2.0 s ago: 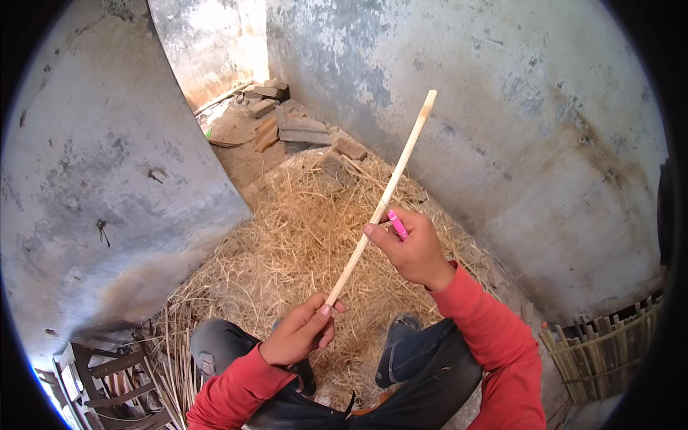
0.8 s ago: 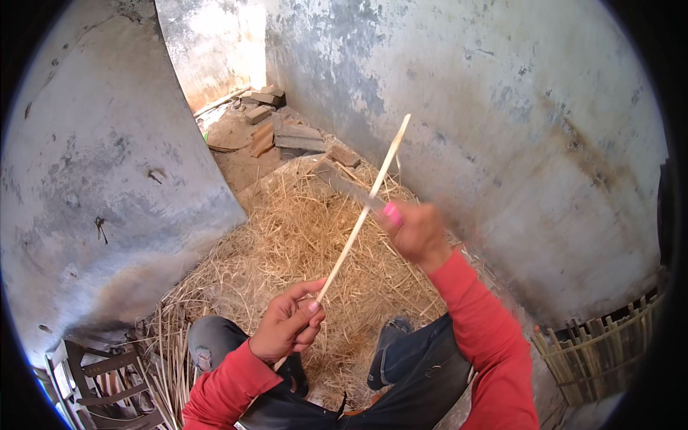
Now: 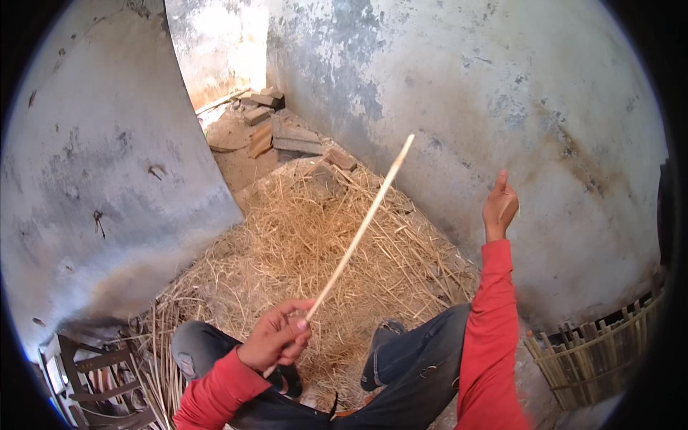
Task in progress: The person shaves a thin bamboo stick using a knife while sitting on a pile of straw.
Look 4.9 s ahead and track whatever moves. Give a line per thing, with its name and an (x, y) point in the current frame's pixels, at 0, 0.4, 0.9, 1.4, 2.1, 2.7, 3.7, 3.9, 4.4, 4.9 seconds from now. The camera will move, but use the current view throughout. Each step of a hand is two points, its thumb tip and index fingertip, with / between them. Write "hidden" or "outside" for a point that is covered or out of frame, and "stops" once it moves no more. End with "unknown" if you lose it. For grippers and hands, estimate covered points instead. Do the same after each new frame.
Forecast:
thin bamboo stick: (342, 264) (349, 259) (352, 265) (344, 260) (348, 258) (348, 262) (348, 386) (350, 402) (324, 391) (333, 412)
knife with pink handle: (503, 175) (414, 177) (384, 203) (402, 177) (394, 181) (395, 193) (494, 316) (475, 344) (425, 334) (438, 330)
left hand: (303, 324)/(316, 303) (316, 310)/(327, 287) (314, 317)/(329, 300) (309, 317)/(323, 298) (313, 318)/(328, 298) (310, 315)/(324, 292) (275, 414)/(278, 403) outside/(280, 426) (279, 423)/(279, 417) outside
right hand: (498, 171)/(493, 188) (426, 184)/(414, 199) (388, 207)/(395, 222) (407, 180)/(411, 201) (397, 185)/(403, 210) (380, 195)/(377, 218) (480, 318)/(471, 326) (467, 353)/(454, 358) (426, 342)/(417, 351) (439, 341)/(428, 351)

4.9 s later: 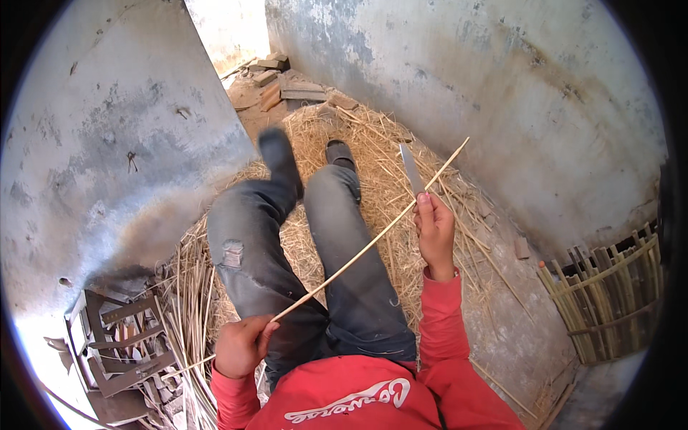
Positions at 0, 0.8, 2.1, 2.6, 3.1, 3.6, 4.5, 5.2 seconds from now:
thin bamboo stick: (328, 282) (304, 257) (305, 233) (300, 237) (304, 227) stops
knife with pink handle: (418, 188) (398, 179) (361, 176) (384, 147) (342, 179) (317, 212) (339, 185) (310, 231)
left hand: (276, 326)/(272, 324) (255, 300)/(251, 290) (263, 277)/(257, 269) (270, 275)/(264, 268) (288, 255)/(278, 262) (286, 257)/(278, 261) (288, 262)/(282, 266) (290, 260)/(283, 265)
right hand: (420, 198)/(414, 214) (399, 185)/(402, 204) (363, 182)/(367, 196) (383, 151)/(383, 166) (347, 187)/(354, 201) (320, 215)/(335, 224) (343, 190)/(353, 203) (316, 226)/(330, 233)

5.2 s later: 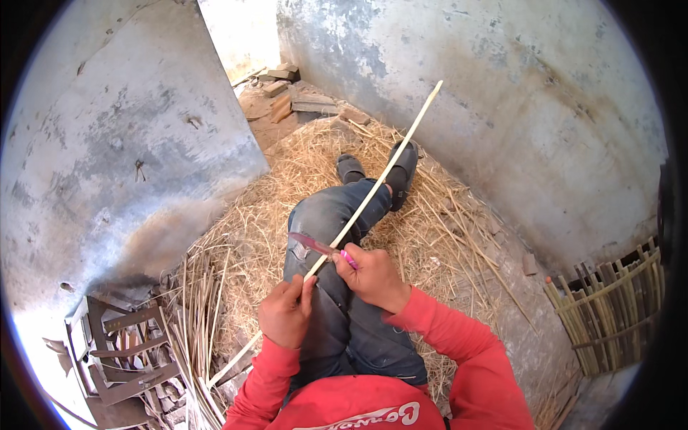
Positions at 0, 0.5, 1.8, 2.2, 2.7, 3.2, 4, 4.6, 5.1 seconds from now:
knife with pink handle: (332, 253) (356, 215) (382, 186) (362, 210) (344, 226) (338, 240) (423, 139) (383, 159) (361, 192)
right hand: (339, 247)/(351, 254) (357, 219)/(370, 230) (379, 190)/(386, 205) (359, 215)/(369, 228) (346, 230)/(361, 237) (342, 237)/(358, 245) (427, 143)/(425, 164) (383, 163)/(393, 183) (359, 196)/(370, 211)

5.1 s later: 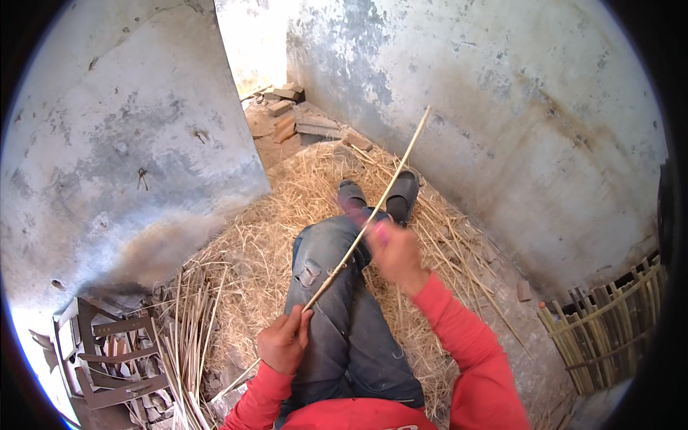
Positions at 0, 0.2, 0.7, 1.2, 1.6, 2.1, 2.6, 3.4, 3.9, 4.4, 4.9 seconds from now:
thin bamboo stick: (338, 269) (339, 270) (329, 277) (328, 276) (328, 278) (329, 277) (332, 275) (331, 271) (350, 293) (328, 276) (326, 279)
knife with pink handle: (369, 223) (337, 274) (391, 201) (422, 173) (423, 181) (408, 198) (361, 259) (415, 191) (398, 216) (439, 173) (424, 184)
left hand: (310, 315)/(303, 307) (309, 317)/(302, 309) (275, 337)/(270, 329) (276, 334)/(272, 328) (274, 332)/(270, 325) (273, 330)/(268, 325) (274, 330)/(268, 325) (284, 328)/(279, 323) (288, 334)/(284, 330) (261, 336)/(257, 333) (272, 329)/(265, 323)
right hand: (367, 227)/(376, 241) (336, 276)/(352, 283) (393, 204)/(400, 220) (424, 176)/(425, 192) (424, 185)/(426, 202) (412, 200)/(415, 214) (366, 256)/(382, 265) (416, 195)/(418, 213) (395, 220)/(401, 234) (442, 177)/(442, 194) (425, 188)/(422, 203)

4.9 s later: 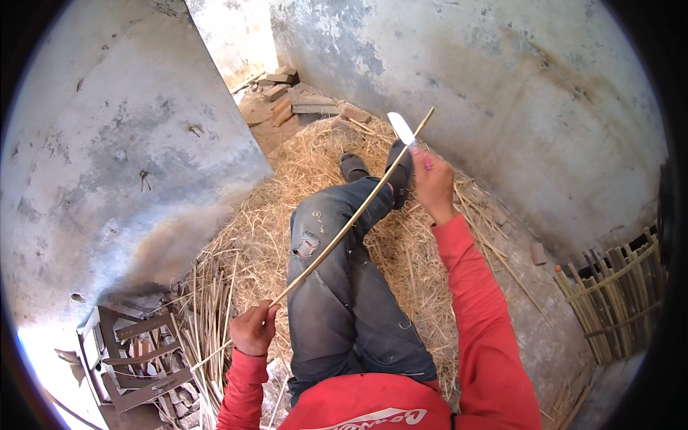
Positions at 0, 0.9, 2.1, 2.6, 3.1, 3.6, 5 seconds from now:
thin bamboo stick: (326, 252) (329, 247) (334, 243) (331, 248) (324, 259) (320, 267) (324, 262)
knife with pink handle: (414, 145) (356, 224) (340, 256) (382, 183) (412, 147) (342, 248) (380, 193)
left hand: (276, 306)/(269, 301) (304, 286)/(297, 285) (300, 296)/(301, 299) (293, 308)/(295, 314) (276, 330)/(275, 339) (276, 330)/(277, 337) (284, 320)/(294, 332)
right hand: (415, 149)/(415, 165) (350, 226)/(364, 240) (335, 266)/(359, 266) (375, 189)/(389, 201) (406, 152)/(414, 173) (338, 261)/(363, 259) (373, 203)/(391, 214)

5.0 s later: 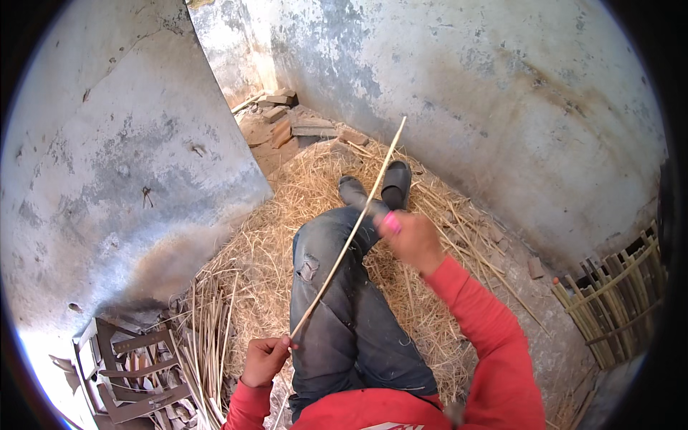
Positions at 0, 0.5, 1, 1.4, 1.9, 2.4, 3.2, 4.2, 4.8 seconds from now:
thin bamboo stick: (327, 282) (326, 286) (324, 287) (325, 287) (324, 287) (323, 305) (308, 317) (313, 316) (314, 316)
knife with pink handle: (381, 215) (398, 183) (396, 178) (358, 249) (364, 215) (443, 126) (385, 188) (358, 220) (350, 266)
left hand: (288, 338)/(296, 349) (285, 340)/(295, 351) (283, 340)/(292, 352) (282, 341)/(293, 352) (284, 340)/(294, 353) (272, 361)/(278, 369) (292, 337)/(302, 336) (308, 327)/(316, 334) (307, 334)/(314, 338)
right hand: (374, 225)/(392, 235) (393, 189)/(407, 200) (386, 194)/(399, 199) (358, 259)/(377, 250) (366, 225)/(383, 217) (440, 127)/(437, 144) (359, 205)/(368, 199) (352, 233)/(379, 232) (354, 266)/(376, 259)

